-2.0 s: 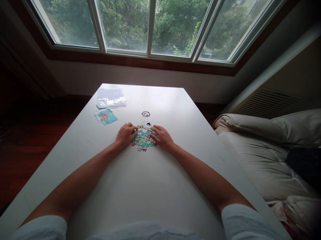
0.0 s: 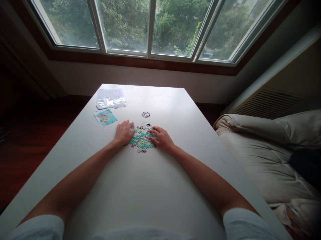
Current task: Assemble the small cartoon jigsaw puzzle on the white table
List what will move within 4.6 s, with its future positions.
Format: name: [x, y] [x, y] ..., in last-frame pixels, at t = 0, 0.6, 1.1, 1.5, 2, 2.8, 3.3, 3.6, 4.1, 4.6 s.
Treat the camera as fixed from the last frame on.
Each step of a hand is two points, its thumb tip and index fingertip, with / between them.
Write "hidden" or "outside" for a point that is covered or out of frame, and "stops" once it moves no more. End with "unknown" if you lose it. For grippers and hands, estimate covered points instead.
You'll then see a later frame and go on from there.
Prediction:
pile of colorful jigsaw pieces: [142, 139] [144, 140] [145, 140] [148, 141] [148, 141] [148, 141] [150, 139] [150, 139] [145, 139] [146, 140]
left hand: [134, 130]/[134, 124] [140, 135]/[142, 128] [140, 136]/[142, 131] [144, 139]/[145, 131] [146, 141]/[144, 130] [147, 143]/[145, 131] [149, 151]/[151, 133] [148, 146]/[149, 131] [143, 137]/[139, 126] [146, 145]/[145, 130]
right hand: [150, 138]/[149, 132] [150, 138]/[148, 132] [152, 134]/[151, 129] [156, 131]/[154, 129] [154, 134]/[152, 131] [153, 134]/[150, 132] [160, 128]/[157, 122] [155, 133]/[155, 124] [147, 141]/[151, 130] [148, 139]/[151, 129]

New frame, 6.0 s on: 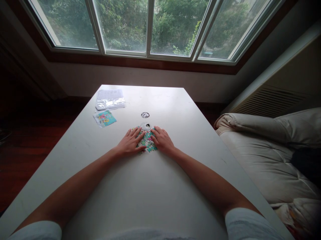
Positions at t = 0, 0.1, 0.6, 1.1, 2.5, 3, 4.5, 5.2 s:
pile of colorful jigsaw pieces: [148, 141] [148, 141] [145, 141] [145, 141] [144, 142] stops
left hand: [146, 147]/[147, 132] [146, 147]/[146, 132] [141, 138]/[141, 129] [140, 138]/[140, 128] [136, 143]/[141, 130] [141, 142]/[142, 130] [138, 144]/[141, 130] unknown
right hand: [151, 136]/[151, 130] [151, 137]/[150, 130] [151, 138]/[150, 130] [150, 138]/[149, 131] [150, 140]/[148, 132] [148, 142]/[147, 132] [145, 148]/[141, 145] [142, 146]/[142, 146]

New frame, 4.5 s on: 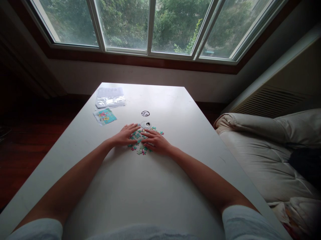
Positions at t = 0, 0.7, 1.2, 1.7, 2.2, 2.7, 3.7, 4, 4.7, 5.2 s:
right hand: [145, 145]/[141, 143] [142, 144]/[141, 143] [142, 144]/[141, 143] [151, 136]/[150, 134] [152, 136]/[150, 130] [151, 137]/[148, 129] [155, 143]/[150, 131] [151, 142]/[149, 130] [145, 151]/[145, 131] [145, 147]/[146, 129]

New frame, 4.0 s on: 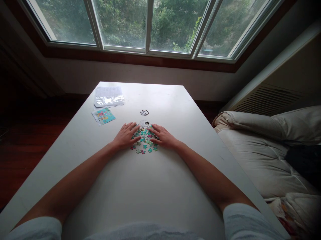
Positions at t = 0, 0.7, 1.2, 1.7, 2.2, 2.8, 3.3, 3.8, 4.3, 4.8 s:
left hand: [141, 138]/[141, 127] [141, 146]/[145, 129] [140, 142]/[142, 128] [137, 133]/[137, 124] [136, 133]/[136, 124] [131, 127]/[131, 128] [130, 128]/[134, 127] [129, 126]/[131, 124] [128, 127]/[130, 127] [124, 139]/[126, 140]
right hand: [150, 141]/[148, 129] [145, 150]/[144, 130] [145, 146]/[146, 128] [155, 131]/[155, 123] [151, 137]/[152, 125] [158, 128]/[155, 127] [157, 128]/[155, 129] [157, 129]/[155, 130] unknown

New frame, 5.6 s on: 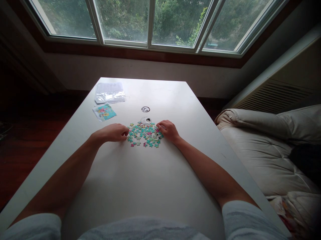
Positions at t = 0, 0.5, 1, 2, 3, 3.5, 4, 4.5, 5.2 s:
pile of colorful jigsaw pieces: [144, 135] [144, 135] [145, 135] [145, 130] [144, 127] stops
left hand: [126, 137]/[124, 139] [134, 129]/[135, 131] [138, 134]/[140, 134] [136, 139]/[139, 143] [137, 129]/[143, 126] [139, 130]/[143, 131] [140, 132]/[144, 133] [140, 133]/[145, 135] [144, 131]/[146, 127]
right hand: [158, 126]/[156, 127] [158, 126]/[156, 127] [151, 136]/[148, 133] [148, 145]/[146, 145] [149, 136]/[147, 134] [148, 139]/[146, 137] [148, 136]/[147, 135] [149, 137]/[146, 135] [149, 132]/[149, 131]

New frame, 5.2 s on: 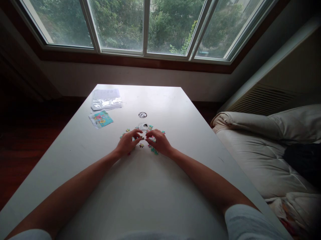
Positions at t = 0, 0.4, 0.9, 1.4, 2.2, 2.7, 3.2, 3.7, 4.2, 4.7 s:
left hand: [141, 138]/[143, 134] [141, 141]/[139, 143] [147, 160]/[145, 152] [149, 158]/[146, 152] [150, 159]/[147, 153] [149, 159]/[147, 153] [147, 156]/[146, 147] [134, 135]/[135, 132] [127, 131]/[127, 131] [126, 131]/[126, 131]
right hand: [146, 139]/[146, 138] [147, 138]/[144, 134] [148, 139]/[148, 139] [148, 139]/[144, 137] [146, 140]/[145, 140] [147, 140]/[146, 140] [151, 135]/[150, 136] stops

